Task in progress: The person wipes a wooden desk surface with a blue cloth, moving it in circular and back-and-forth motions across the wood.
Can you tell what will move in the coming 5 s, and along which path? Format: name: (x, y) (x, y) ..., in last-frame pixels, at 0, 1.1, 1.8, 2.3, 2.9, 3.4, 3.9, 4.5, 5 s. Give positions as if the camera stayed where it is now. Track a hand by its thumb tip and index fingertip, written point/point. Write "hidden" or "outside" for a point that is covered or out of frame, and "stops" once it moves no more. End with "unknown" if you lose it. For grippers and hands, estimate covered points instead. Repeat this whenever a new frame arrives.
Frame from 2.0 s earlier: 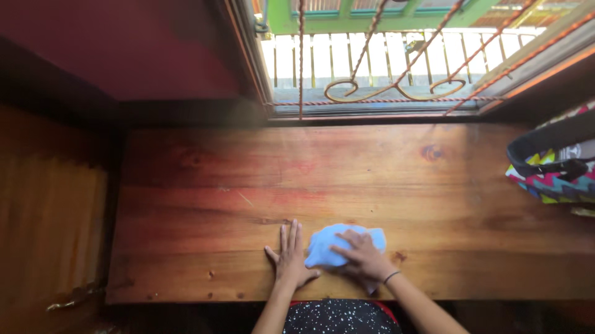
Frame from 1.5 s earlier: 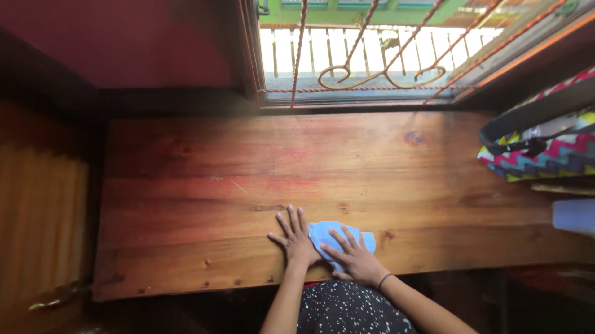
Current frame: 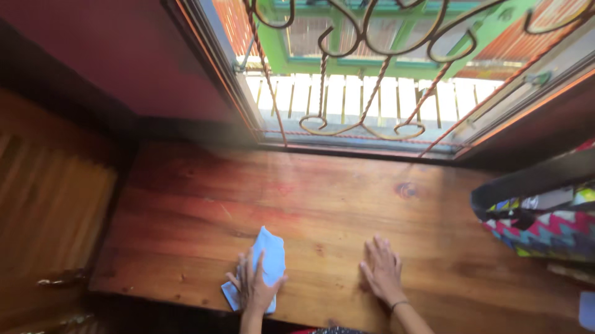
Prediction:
light blue cloth: (261, 269) (279, 187) (327, 245) (385, 217) (314, 258) (397, 237) (328, 257) (346, 249) (360, 247)
left hand: (283, 278)/(262, 248) (301, 205)/(291, 188) (325, 254)/(329, 229) (305, 276)/(294, 254) (306, 256)/(306, 252) (317, 260)/(309, 244) (311, 276)/(299, 239) (311, 289)/(296, 232) (306, 280)/(289, 225)
right hand: (356, 261)/(364, 239) (344, 245)/(363, 224) (327, 264)/(340, 226) (363, 236)/(382, 210) (302, 266)/(311, 246) (378, 247)/(388, 230) (336, 290)/(326, 266) (338, 274)/(344, 248) (340, 267)/(352, 247)

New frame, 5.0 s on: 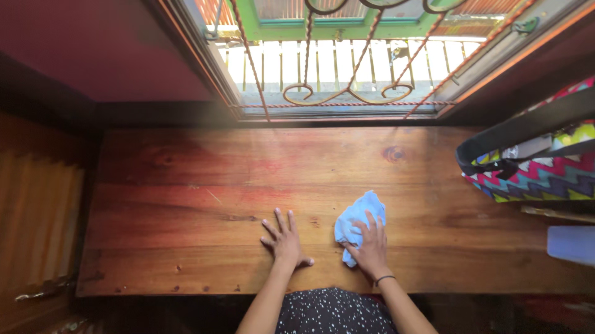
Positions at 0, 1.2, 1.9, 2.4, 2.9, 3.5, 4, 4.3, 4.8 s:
light blue cloth: (361, 225) (360, 225) (366, 235) (391, 252) (374, 240) (278, 233) (206, 211) (202, 207) (322, 227)
left hand: (312, 263)/(288, 212) (341, 262)/(328, 244) (301, 269)/(309, 231) (348, 294)/(351, 255) (367, 267)/(349, 235) (279, 261)/(264, 235) (215, 232)/(183, 222) (213, 230)/(183, 217) (319, 253)/(308, 218)
right hand: (343, 246)/(353, 225) (363, 250)/(358, 228) (354, 259)/(358, 237) (380, 279)/(381, 257) (368, 268)/(362, 242) (280, 262)/(268, 244) (211, 238)/(198, 227) (211, 235)/(195, 220) (322, 252)/(313, 226)

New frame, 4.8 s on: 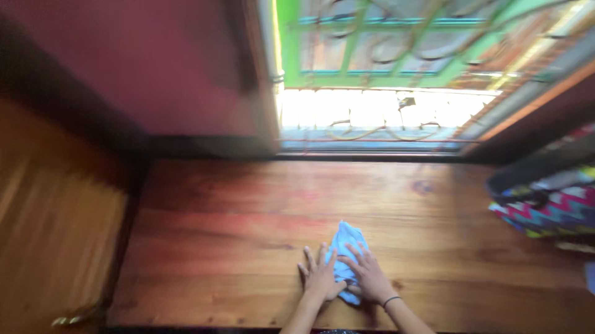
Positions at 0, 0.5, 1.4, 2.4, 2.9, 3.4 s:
light blue cloth: (348, 257) (425, 275) (393, 285) (353, 273) (428, 283) (485, 280)
left hand: (344, 284)/(333, 247) (413, 316)/(411, 268) (367, 304)/(378, 267) (335, 288)/(324, 259) (369, 305)/(368, 271) (417, 304)/(421, 270)
right hand: (347, 284)/(339, 255) (416, 302)/(418, 271) (385, 318)/(380, 283) (345, 303)/(343, 280) (404, 291)/(418, 288) (452, 279)/(470, 278)

